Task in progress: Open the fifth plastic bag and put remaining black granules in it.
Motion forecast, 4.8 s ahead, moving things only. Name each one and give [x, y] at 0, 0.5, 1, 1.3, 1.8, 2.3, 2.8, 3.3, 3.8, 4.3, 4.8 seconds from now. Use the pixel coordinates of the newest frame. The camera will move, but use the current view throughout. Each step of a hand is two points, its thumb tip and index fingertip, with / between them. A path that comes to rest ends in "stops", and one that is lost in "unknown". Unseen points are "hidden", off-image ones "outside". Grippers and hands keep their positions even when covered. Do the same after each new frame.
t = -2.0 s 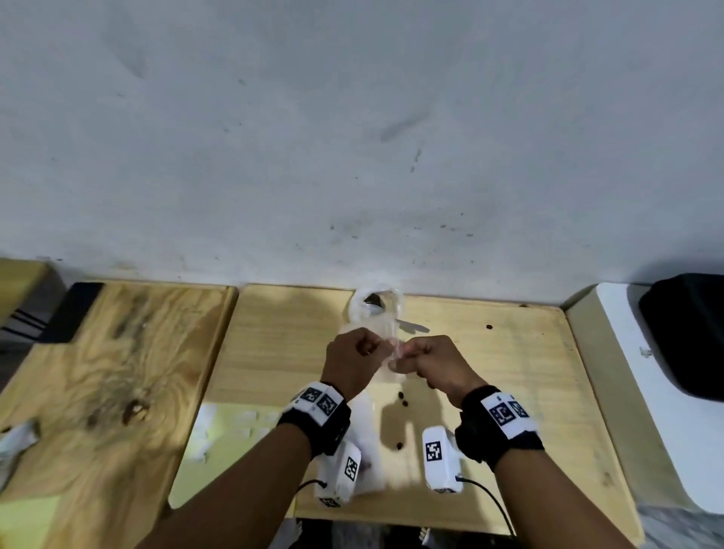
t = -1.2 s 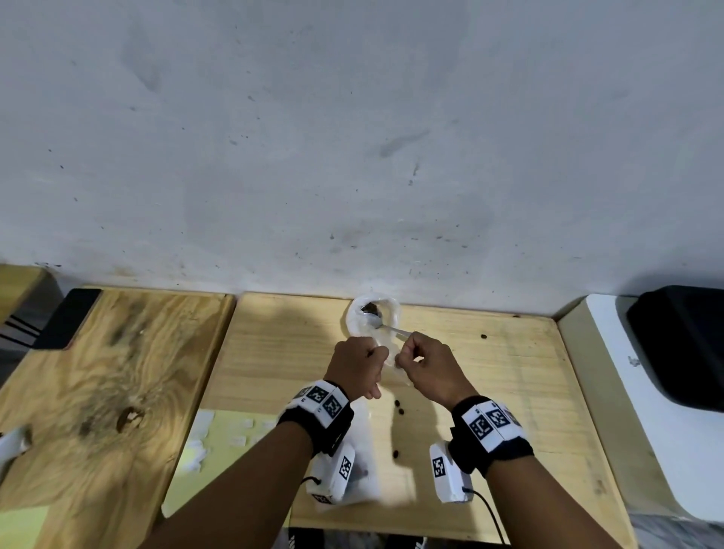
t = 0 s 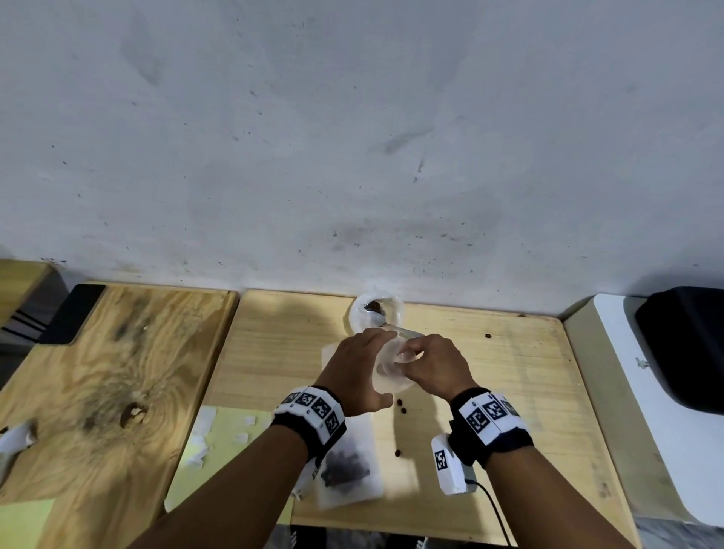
clear zip bag with a few black granules: [390, 364] [379, 362] [361, 337] [363, 338] [359, 332] [364, 341] [359, 334] [351, 331] [352, 333] [353, 338] [353, 341]
metal spoon: [395, 328] [395, 328] [398, 321] [405, 306] [402, 307] [408, 319] [403, 316] [397, 315] [407, 319] stops
left hand: [393, 398]/[392, 334] [384, 388]/[378, 338] [381, 331]/[365, 315] [381, 328]/[374, 315] [370, 321]/[368, 312] [378, 334]/[374, 322] [369, 327]/[372, 324] [359, 327]/[360, 322] [359, 325]/[362, 322] [364, 333]/[368, 326] [361, 340]/[366, 330]
right hand: [388, 365]/[396, 363] [406, 360]/[387, 354] [404, 333]/[414, 337] [416, 319]/[423, 325] [411, 310]/[417, 317] [417, 326]/[420, 336] [411, 323]/[416, 336] [411, 329]/[418, 337] [415, 330]/[422, 339] [405, 325]/[413, 338] [408, 330]/[415, 343]

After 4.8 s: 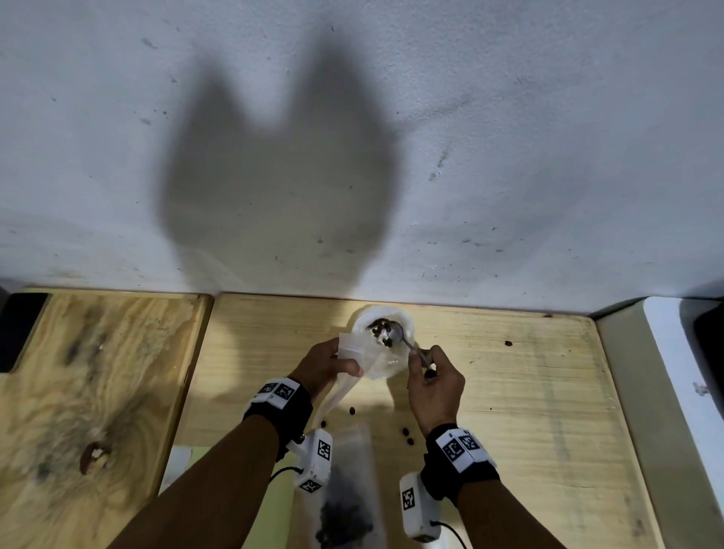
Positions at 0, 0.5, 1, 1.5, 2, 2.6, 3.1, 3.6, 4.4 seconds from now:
metal spoon: [411, 348] [410, 346] [402, 357] [415, 351] [410, 349] [414, 355] [415, 354] [408, 352] [399, 356]
left hand: [357, 375]/[364, 354] [361, 371]/[366, 354] [362, 369]/[365, 351] [357, 369]/[360, 343] [370, 385]/[367, 350] [367, 384]/[366, 351] [365, 386]/[370, 358] [365, 385]/[375, 367] [372, 391]/[374, 368]
right hand: [415, 352]/[425, 373] [421, 355]/[435, 376] [408, 368]/[420, 387] [434, 365]/[457, 382] [427, 353]/[448, 367] [432, 351]/[441, 368] [433, 353]/[438, 369] [414, 362]/[428, 382] [406, 367]/[421, 380]

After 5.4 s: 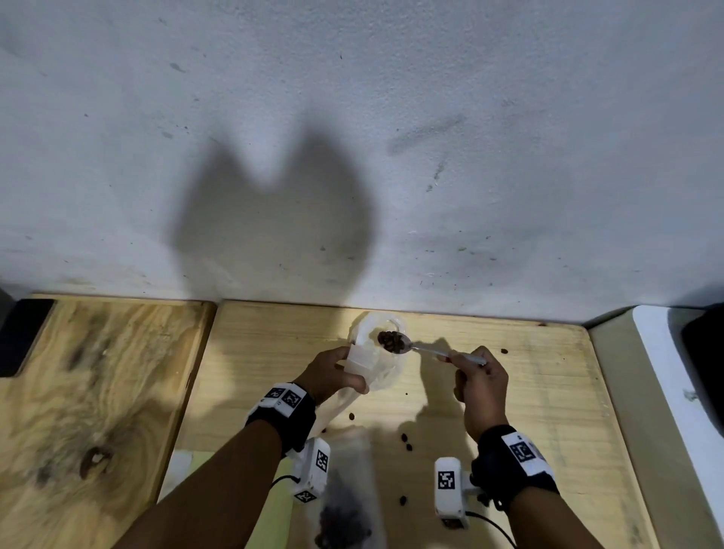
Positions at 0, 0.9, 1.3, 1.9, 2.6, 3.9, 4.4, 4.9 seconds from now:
metal spoon: [427, 350] [406, 354] [406, 352] [427, 365] [419, 367] [406, 358] [403, 351] [415, 353]
left hand: [366, 392]/[371, 364] [365, 406]/[374, 361] [372, 410]/[374, 384] [364, 393]/[366, 366] [369, 393]/[370, 378] [359, 390]/[365, 374] [352, 387]/[356, 381] [355, 377]/[360, 365]
right hand: [452, 359]/[470, 374] [414, 358]/[425, 370] [415, 359]/[426, 373] [437, 369]/[453, 387] [433, 372]/[443, 388] [424, 350]/[429, 367] [408, 359]/[425, 373] [428, 358]/[444, 379]

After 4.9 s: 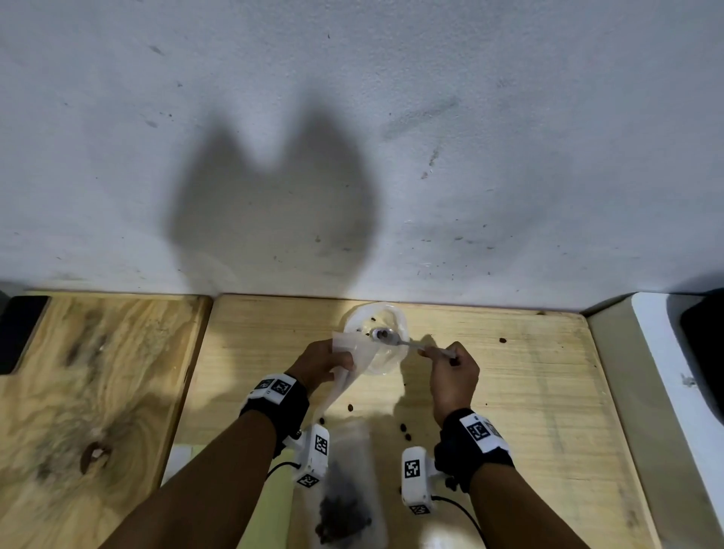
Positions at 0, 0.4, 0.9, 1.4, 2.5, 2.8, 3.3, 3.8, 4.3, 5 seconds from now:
metal spoon: [413, 344] [405, 337] [410, 352] [401, 350] [399, 342] [405, 345] [408, 336] [392, 346] [408, 343] [402, 330]
left hand: [353, 369]/[358, 357] [356, 377]/[362, 365] [354, 365]/[353, 337] [361, 370]/[364, 356] [360, 373]/[366, 361] [355, 371]/[360, 357] [356, 361]/[362, 351] [353, 367]/[359, 359] [348, 366]/[356, 353] [370, 376]/[366, 351]
right hand: [426, 348]/[443, 369] [417, 335]/[427, 356] [424, 354]/[434, 371] [413, 353]/[426, 371] [404, 345]/[418, 361] [412, 352]/[432, 367] [422, 338]/[431, 360] [401, 350]/[417, 369] [423, 351]/[445, 367] [414, 327]/[426, 338]

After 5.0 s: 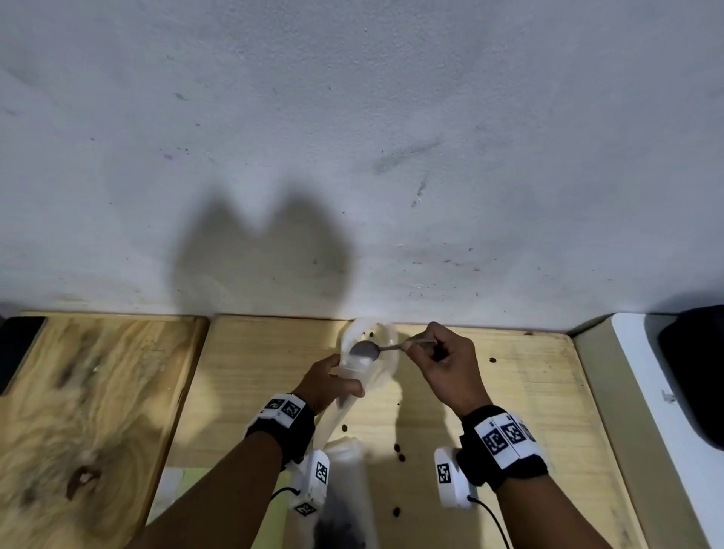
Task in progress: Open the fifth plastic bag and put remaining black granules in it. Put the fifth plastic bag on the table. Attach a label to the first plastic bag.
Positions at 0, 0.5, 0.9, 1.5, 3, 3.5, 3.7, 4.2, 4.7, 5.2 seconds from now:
clear zip bag with a few black granules: [346, 387] [335, 393] [324, 407] [361, 411] [342, 445] [224, 535] outside [105, 521] [119, 510] [132, 503]
metal spoon: [395, 346] [400, 348] [393, 366] hidden hidden [394, 370] stops
left hand: [365, 393]/[361, 370] [355, 401]/[341, 361] [349, 412]/[331, 365] [357, 360]/[349, 350] [324, 384]/[306, 361] [231, 495]/[237, 471] [188, 515]/[194, 490] [126, 499]/[125, 475] [135, 490]/[139, 467] [147, 487]/[147, 461]
right hand: [407, 345]/[418, 355] [410, 350]/[421, 371] [399, 397]/[417, 385] [386, 367]/[401, 362] [366, 416]/[365, 402] [264, 512]/[251, 476] [233, 522]/[219, 487] [210, 499]/[220, 470] [218, 485]/[228, 472] [210, 486]/[211, 469]

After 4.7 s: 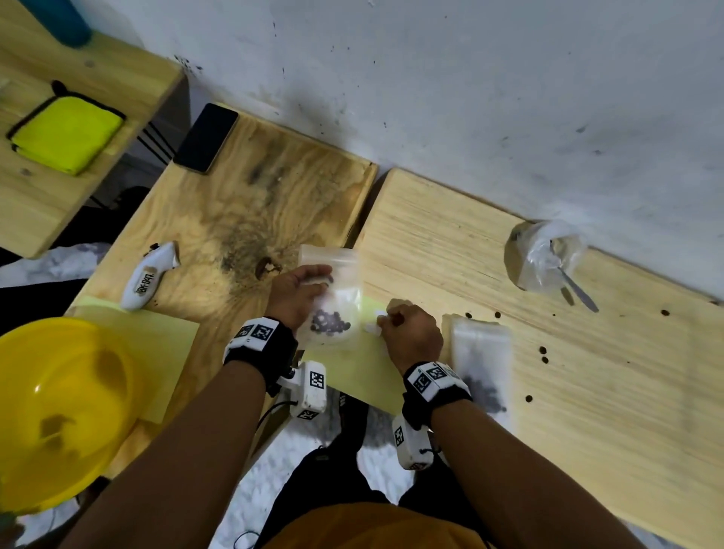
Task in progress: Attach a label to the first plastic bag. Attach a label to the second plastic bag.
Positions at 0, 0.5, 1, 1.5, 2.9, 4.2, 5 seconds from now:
clear zip bag with a few black granules: [330, 297] [342, 296] [418, 307] [486, 314] [555, 332] [662, 438] [662, 438]
small white label: hidden [385, 300] [427, 276] [487, 290] [560, 300] [668, 416] [668, 416]
left hand: [325, 289]/[331, 273] [335, 291]/[340, 270] [412, 280]/[423, 269] [480, 288]/[490, 281] [554, 323]/[561, 289] [535, 363]/[544, 359] [472, 374]/[488, 360]
right hand: [383, 315]/[388, 308] [385, 311]/[390, 298] [425, 290]/[439, 281] [500, 287]/[532, 290] [565, 348]/[575, 336] [555, 403]/[574, 405] [504, 391]/[517, 371]

